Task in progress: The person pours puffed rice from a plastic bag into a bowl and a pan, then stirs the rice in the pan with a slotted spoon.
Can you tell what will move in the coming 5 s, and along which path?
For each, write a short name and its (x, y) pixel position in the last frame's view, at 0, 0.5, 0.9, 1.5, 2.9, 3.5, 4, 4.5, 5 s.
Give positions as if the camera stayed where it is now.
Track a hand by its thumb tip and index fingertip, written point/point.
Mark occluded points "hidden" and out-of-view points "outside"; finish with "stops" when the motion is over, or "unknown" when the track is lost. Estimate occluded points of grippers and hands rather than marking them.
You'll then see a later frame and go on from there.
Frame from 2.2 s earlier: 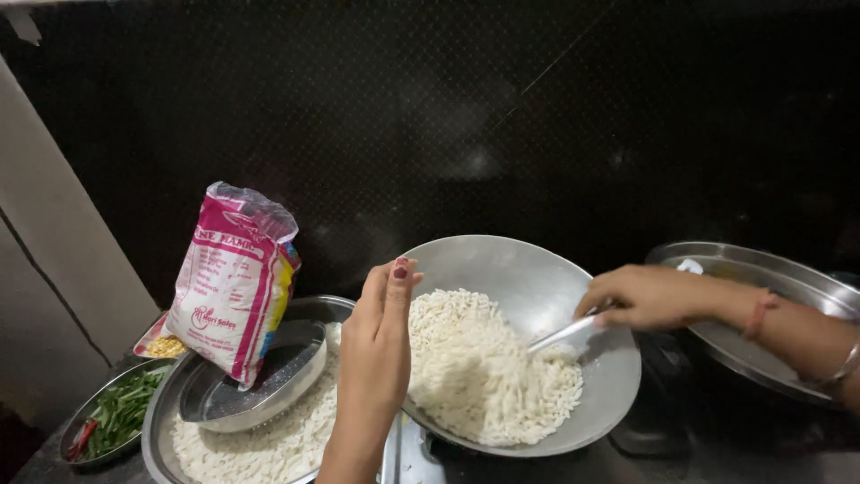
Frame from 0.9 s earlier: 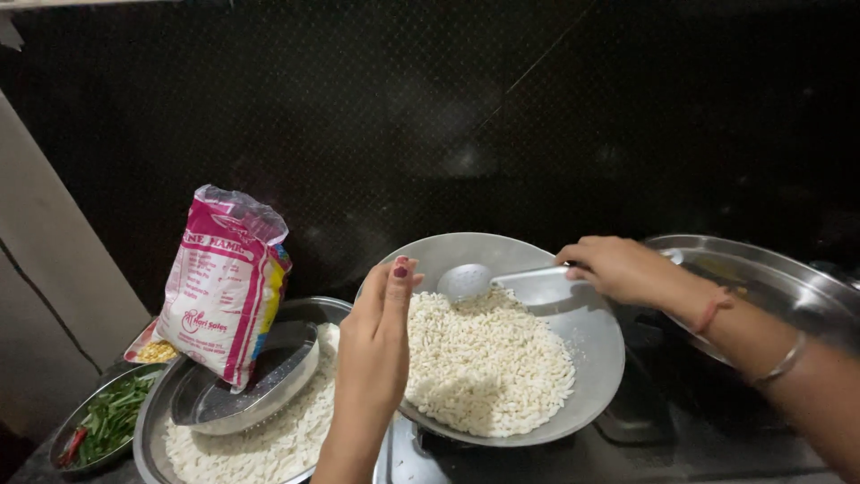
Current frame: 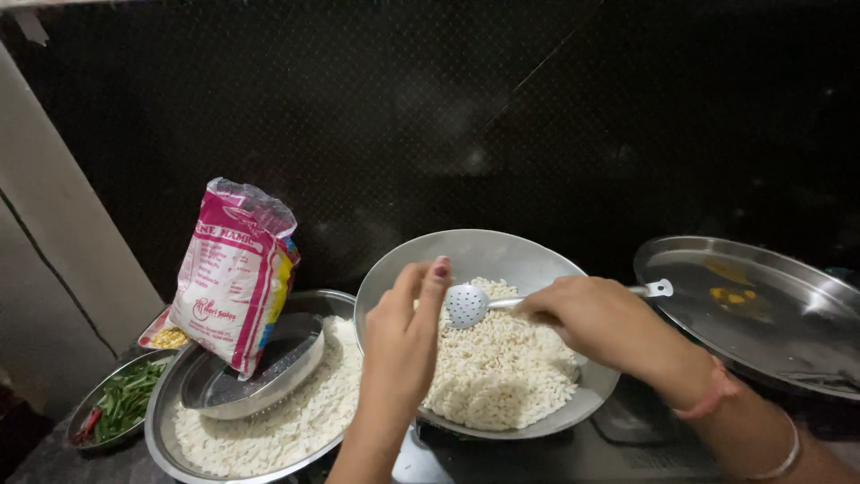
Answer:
left hand: (439, 264)/(446, 276) (496, 287)/(502, 306) (507, 304)/(514, 301) (517, 308)/(507, 323) (503, 308)/(495, 321) (496, 311)/(487, 327) (502, 309)/(496, 331) (505, 309)/(499, 332) (501, 298)/(510, 328)
right hand: (541, 329)/(523, 321) (508, 309)/(489, 280) (507, 319)/(489, 280) (530, 318)/(525, 298) (526, 312)/(517, 304) (517, 313)/(503, 313) (519, 313)/(502, 316) (523, 313)/(500, 324) (523, 308)/(502, 313)

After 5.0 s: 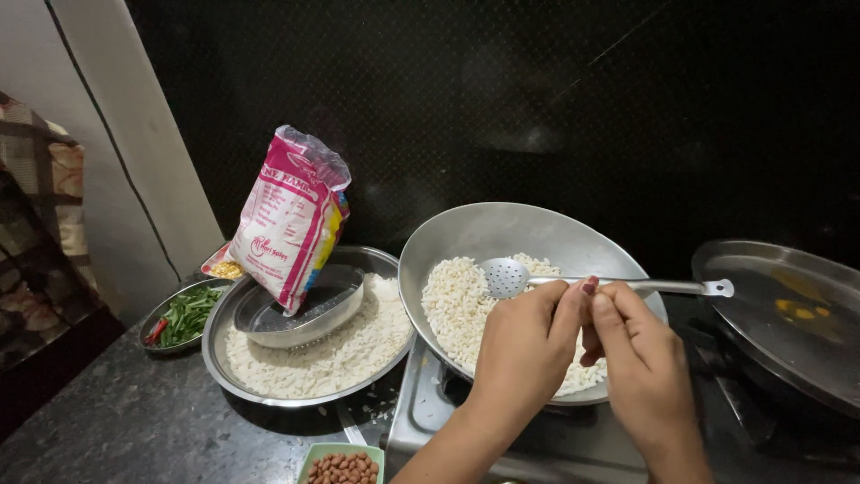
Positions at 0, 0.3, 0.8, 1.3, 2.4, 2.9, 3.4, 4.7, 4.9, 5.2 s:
slotted metal spoon: (605, 282) (605, 282) (605, 282) (606, 280) (603, 271) (717, 239) (590, 278) (574, 253) (646, 214) (675, 220)
left hand: (585, 280)/(585, 314) (587, 276)/(585, 328) (556, 265)/(546, 297) (493, 164)/(481, 144) (458, 157)/(446, 147) (460, 164)/(448, 156) (452, 171)/(446, 164) (438, 179)/(434, 173) (438, 181)/(434, 173) (447, 177)/(443, 175)
right hand: (602, 295)/(574, 298) (592, 291)/(582, 284) (578, 290)/(580, 271) (597, 289)/(584, 267) (599, 274)/(601, 284) (717, 256)/(691, 247) (601, 289)/(592, 295) (600, 253)/(561, 251) (663, 231)/(625, 229) (682, 227)/(656, 219)

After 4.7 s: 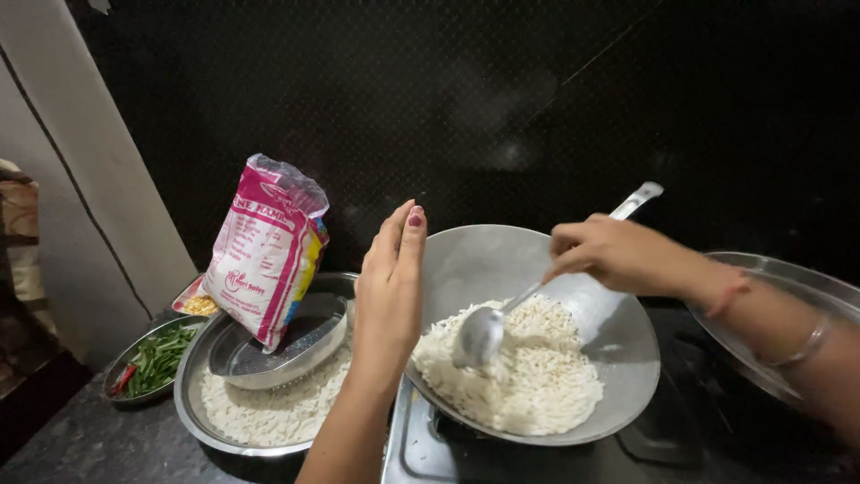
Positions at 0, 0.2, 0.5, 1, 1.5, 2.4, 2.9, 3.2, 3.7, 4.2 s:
slotted metal spoon: (551, 277) (617, 237) (644, 241) (580, 297) (691, 252) (586, 288) (574, 306) (577, 315) stops
left hand: (413, 214)/(409, 205) (413, 216)/(409, 206) (422, 213)/(418, 207) (418, 216)/(415, 209) (429, 218)/(426, 210) (424, 226)/(422, 218) (441, 231)/(440, 224) (465, 237)/(460, 228) (656, 325)/(531, 226) (631, 355)/(561, 236)
right hand: (576, 276)/(538, 275) (633, 252)/(597, 251) (650, 247)/(626, 239) (579, 298)/(582, 308) (700, 265)/(678, 252) (611, 295)/(586, 287) (575, 321)/(553, 302) (577, 332)/(564, 308) (578, 403)/(545, 275) (570, 401)/(571, 286)

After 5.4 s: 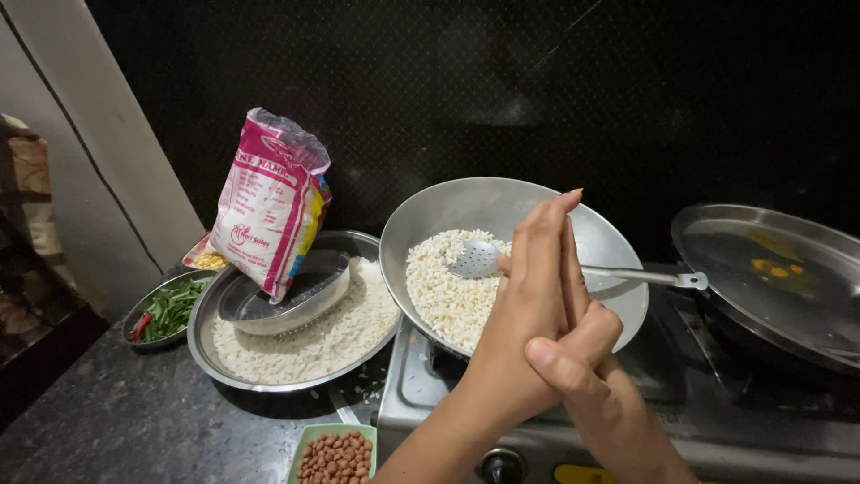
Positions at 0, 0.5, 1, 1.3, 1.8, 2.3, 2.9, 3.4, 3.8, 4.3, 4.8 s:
left hand: (604, 318)/(567, 189) (596, 315)/(537, 213) (542, 356)/(536, 355) (514, 385)/(528, 388) (512, 385)/(519, 393) (524, 396)/(524, 403) (528, 399)/(527, 405) stops
right hand: (539, 351)/(523, 280) (531, 358)/(530, 261) (530, 440)/(525, 355) (520, 429)/(505, 402) (492, 450)/(502, 433) (499, 455)/(504, 435) (501, 458)/(508, 439) (498, 459)/(507, 440) (496, 462)/(505, 440) stops

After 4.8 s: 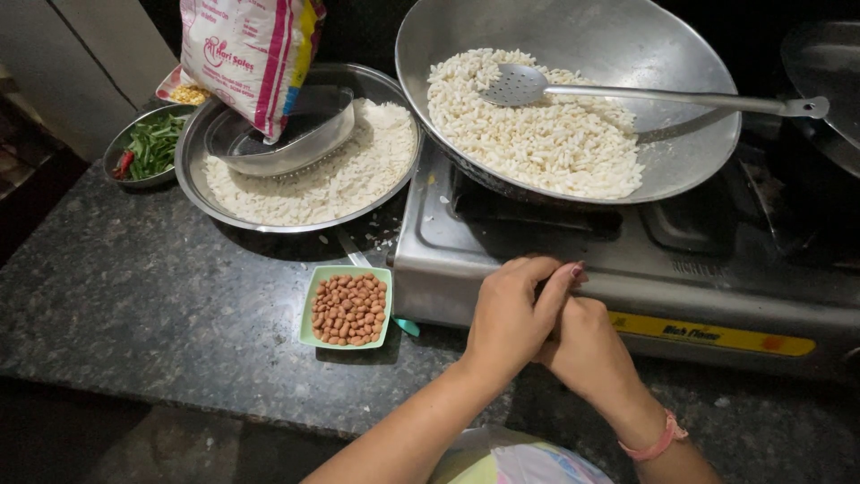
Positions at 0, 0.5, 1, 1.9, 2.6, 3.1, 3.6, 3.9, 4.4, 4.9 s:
slotted metal spoon: (650, 95) (650, 95) (650, 95) (650, 97) outside (654, 104) (722, 13) outside (615, 94) (684, 68)
left hand: (575, 270)/(569, 277) (577, 273)/(570, 279) (696, 255)/(680, 259) outside outside outside outside outside outside outside
right hand: (527, 336)/(537, 313) (529, 338)/(539, 314) (612, 324)/(617, 301) (634, 86)/(626, 48) outside (638, 110)/(621, 109) (739, 9)/(718, 19) (818, 21)/(779, 12) (625, 91)/(617, 107) (694, 66)/(677, 59)

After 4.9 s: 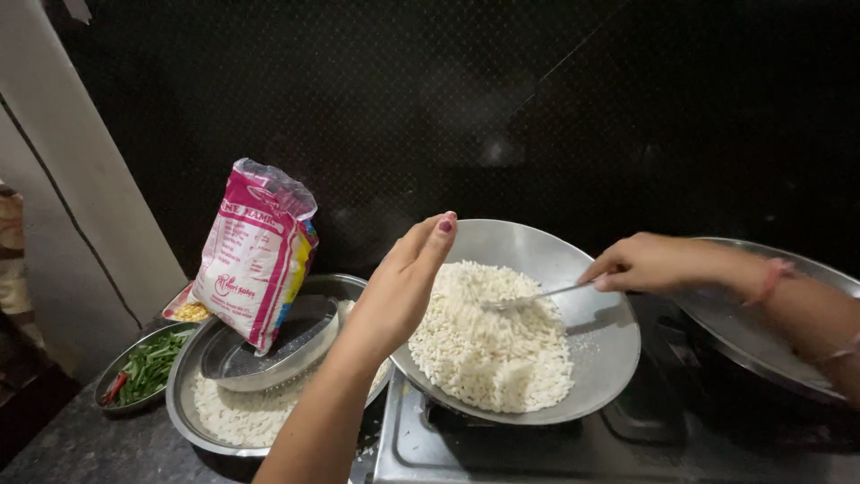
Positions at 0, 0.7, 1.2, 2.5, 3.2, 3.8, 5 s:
slotted metal spoon: (594, 281) (545, 251) (603, 236) (661, 234) (561, 302) (642, 271) (626, 306)
right hand: (599, 282)/(588, 274) (548, 261)/(528, 256) (620, 236)/(593, 241) (673, 244)/(650, 237) (570, 302)/(577, 315) (638, 281)/(623, 270) (624, 315)/(613, 305)

